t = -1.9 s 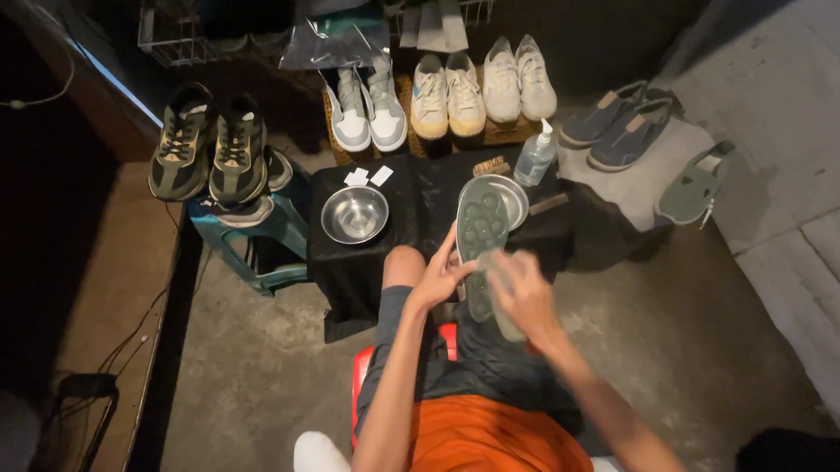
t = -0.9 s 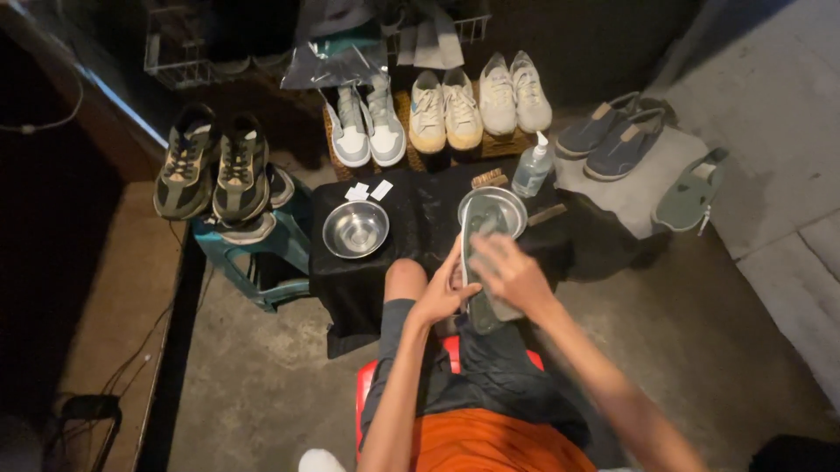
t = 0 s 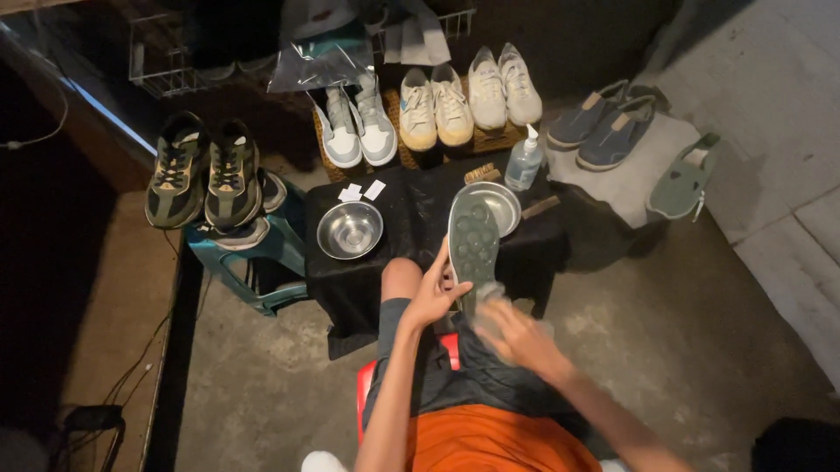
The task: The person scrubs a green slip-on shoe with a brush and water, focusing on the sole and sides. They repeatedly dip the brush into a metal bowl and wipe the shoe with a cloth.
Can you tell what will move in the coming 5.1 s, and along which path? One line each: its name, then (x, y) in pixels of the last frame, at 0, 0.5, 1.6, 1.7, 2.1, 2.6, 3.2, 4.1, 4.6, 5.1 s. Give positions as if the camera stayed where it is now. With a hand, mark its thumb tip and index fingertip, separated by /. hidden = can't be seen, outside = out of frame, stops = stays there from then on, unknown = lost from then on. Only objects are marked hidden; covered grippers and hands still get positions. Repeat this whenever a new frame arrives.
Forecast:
green slip-on shoe with white midsole: (472, 256) (471, 257) (484, 255) (485, 246) (482, 247) (482, 250) (473, 255) (474, 251) (473, 254) (466, 224)
gray cloth: (488, 315) (474, 253) (485, 277) (484, 285) (484, 290) (496, 303) (512, 348) (501, 337) (499, 319) (489, 352)
left hand: (470, 282)/(447, 230) (476, 293)/(463, 240) (466, 292)/(467, 233) (466, 290)/(468, 236) (470, 284)/(462, 227) (479, 280)/(466, 229) (470, 273)/(447, 227) (468, 267)/(446, 221) (465, 269)/(446, 223) (464, 249)/(441, 209)
right hand: (475, 331)/(477, 307) (452, 245)/(471, 202) (472, 240)/(472, 213) (467, 270)/(456, 240) (464, 268)/(464, 238) (482, 279)/(474, 253) (489, 331)/(478, 311) (489, 353)/(472, 324) (490, 339)/(482, 313) (485, 387)/(455, 364)

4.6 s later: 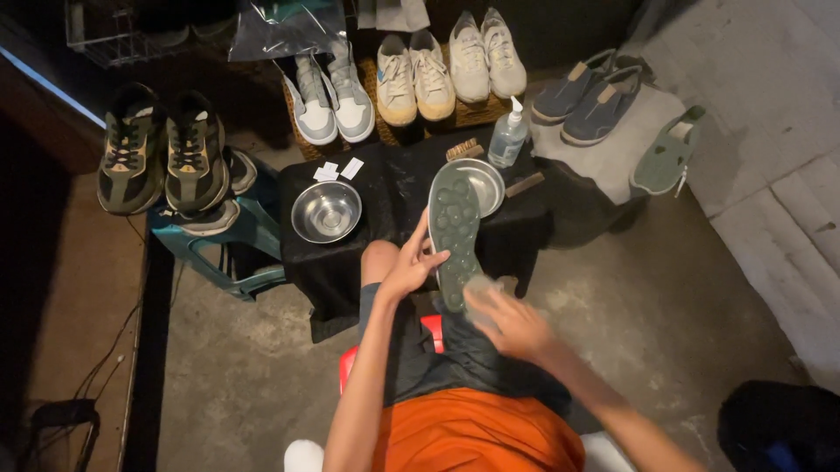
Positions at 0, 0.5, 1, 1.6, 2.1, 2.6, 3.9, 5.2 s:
green slip-on shoe with white midsole: (455, 236) (448, 206) (495, 258) (458, 238) (446, 242) (458, 229) (450, 237) (467, 231)
gray cloth: (483, 302) (473, 336) (485, 340) stops
dark brown rectangular brush: (524, 185) (524, 185) (524, 185) (524, 185) (524, 185) (519, 182) (475, 165) (502, 201)
left hand: (448, 253)/(427, 204) (446, 233)/(421, 190) (472, 291)/(485, 279) (434, 193)/(396, 156) (442, 202)/(431, 181) (438, 186)/(433, 168) (435, 193)/(431, 176) (451, 186)/(447, 170)
right hand: (474, 324)/(465, 297) (469, 373)/(438, 351) (531, 240)/(478, 255) (469, 234)/(483, 195) (520, 186)/(535, 165) (506, 199)/(525, 173) (460, 175)/(487, 149) (501, 243)/(488, 179)

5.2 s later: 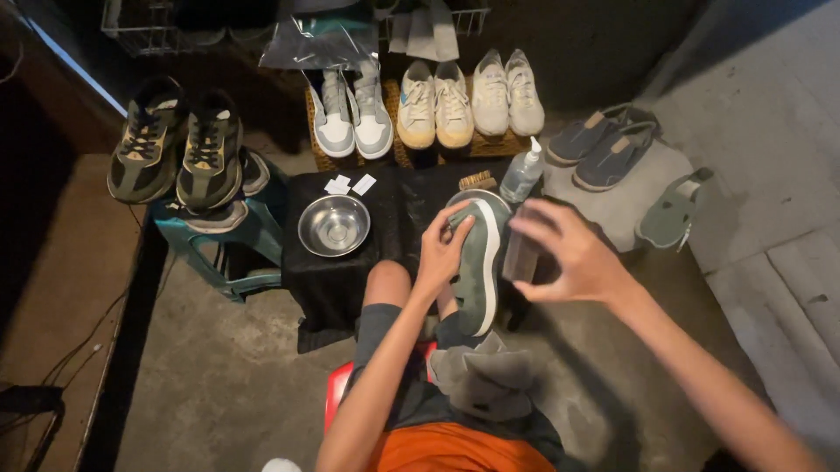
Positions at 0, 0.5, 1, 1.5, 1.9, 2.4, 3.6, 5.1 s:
green slip-on shoe with white midsole: (479, 267) (473, 273) (474, 269) (464, 263) (473, 251) (476, 264) (478, 264) (472, 257)
dark brown rectangular brush: (524, 246) (502, 282) (501, 229) (491, 293) (485, 279) (497, 279) (503, 292) (494, 301)
left hand: (469, 221)/(466, 205) (468, 218)/(468, 204) (471, 214)/(472, 198) (454, 209)/(454, 191) (460, 206)/(462, 192) (487, 243)/(482, 203) (477, 282)/(479, 218) (472, 267)/(472, 204)
right hand: (514, 285)/(510, 222) (504, 302)/(479, 266) (495, 263)/(492, 198) (489, 323)/(475, 270) (470, 314)/(488, 248) (481, 312)/(502, 246) (501, 316)/(478, 275) (491, 335)/(492, 274)

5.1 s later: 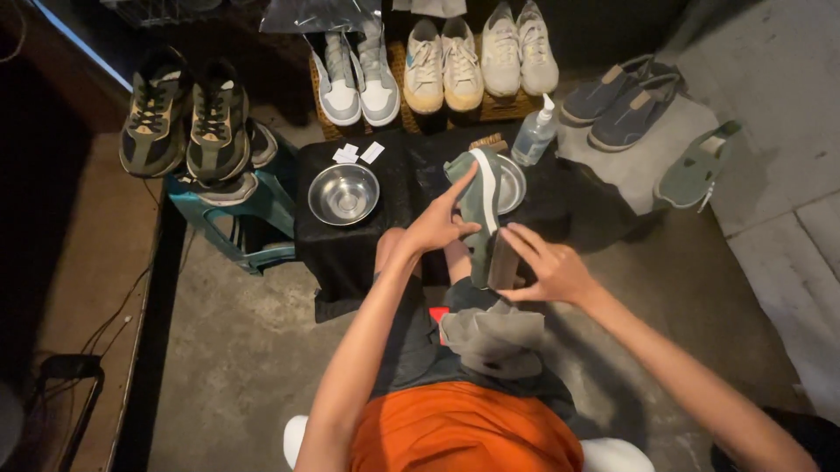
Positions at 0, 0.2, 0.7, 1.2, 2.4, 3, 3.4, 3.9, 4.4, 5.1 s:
green slip-on shoe with white midsole: (480, 216) (480, 215) (481, 216) (485, 224) (492, 230) (490, 232) (490, 231) (491, 235) (491, 246) (508, 232)
dark brown rectangular brush: (504, 260) (498, 291) (510, 264) (510, 232) (521, 236) (524, 219) (517, 210) (536, 172) (524, 218) (553, 214)
left hand: (481, 227)/(480, 162) (475, 224)/(474, 160) (479, 226)/(478, 162) (484, 244)/(491, 179) (495, 256)/(503, 186) (491, 262)/(492, 174) (493, 267)/(494, 183) (507, 221)/(491, 150) (500, 244)/(503, 197) (512, 241)/(514, 204)
right hand: (501, 295)/(502, 233) (496, 325)/(486, 270) (504, 295)/(503, 236) (512, 270)/(499, 213) (521, 269)/(500, 208) (524, 258)/(500, 184) (517, 251)/(493, 179) (531, 205)/(525, 138) (517, 265)/(503, 177) (542, 264)/(550, 173)

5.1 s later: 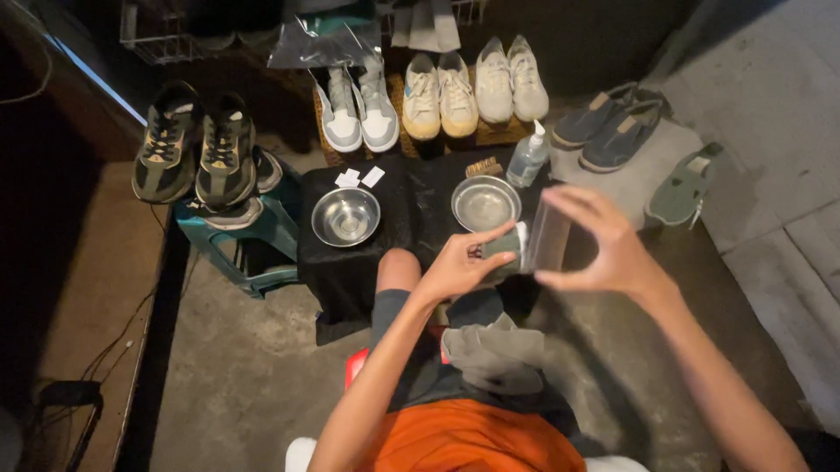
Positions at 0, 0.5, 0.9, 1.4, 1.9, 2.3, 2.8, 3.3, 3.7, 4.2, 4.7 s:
green slip-on shoe with white midsole: (505, 252) (500, 264) (512, 260) (492, 256) (496, 238) (503, 234) (493, 231) (486, 222) (486, 222) (484, 223) (498, 242)
dark brown rectangular brush: (547, 233) (530, 264) (550, 217) (525, 269) (523, 286) (522, 291) (519, 254) (510, 268) (505, 271) (517, 243) (532, 202)
left hand: (510, 260)/(511, 225) (512, 269)/(511, 237) (512, 275)/(513, 233) (500, 261)/(500, 221) (494, 243)/(486, 207) (497, 240)/(490, 205) (492, 224)/(483, 191) (479, 214)/(468, 183) (484, 213)/(472, 181) (479, 208)/(467, 178) (503, 240)/(494, 201)
right hand: (539, 281)/(543, 195) (533, 310)/(513, 228) (542, 261)/(541, 180) (530, 312)/(506, 231) (518, 316)/(506, 262) (525, 312)/(504, 280) (521, 275)/(523, 245) (509, 278)/(494, 264) (511, 283)/(494, 265) (516, 262)/(520, 231) (522, 243)/(531, 162)

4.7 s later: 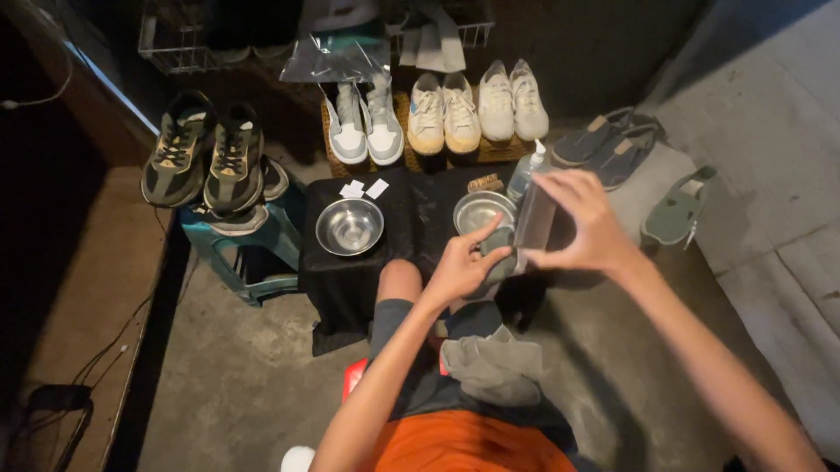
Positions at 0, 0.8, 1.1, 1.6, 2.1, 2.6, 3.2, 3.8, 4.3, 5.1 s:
green slip-on shoe with white midsole: (500, 256) (486, 272) (491, 281) (480, 290) (482, 299) (480, 299) (476, 301) (477, 305) (467, 299) (433, 256)
dark brown rectangular brush: (534, 218) (526, 285) (532, 276) (531, 296) (517, 302) (509, 303) (498, 327) (501, 305) (488, 316) (470, 357)
left hand: (505, 254)/(497, 217) (500, 296)/(496, 261) (497, 308)/(488, 271) (482, 292)/(457, 257) (492, 312)/(481, 283) (482, 298)/(478, 270) (478, 305)/(474, 279) (481, 302)/(465, 269) (504, 262)/(480, 242) (445, 205)/(427, 198)
right hand: (524, 257)/(534, 180) (524, 328)/(515, 251) (530, 319)/(523, 242) (526, 324)/(537, 264) (508, 337)/(518, 267) (505, 336)/(503, 271) (498, 367)/(487, 297) (496, 343)/(490, 272) (481, 352)/(485, 285) (457, 384)/(465, 323)

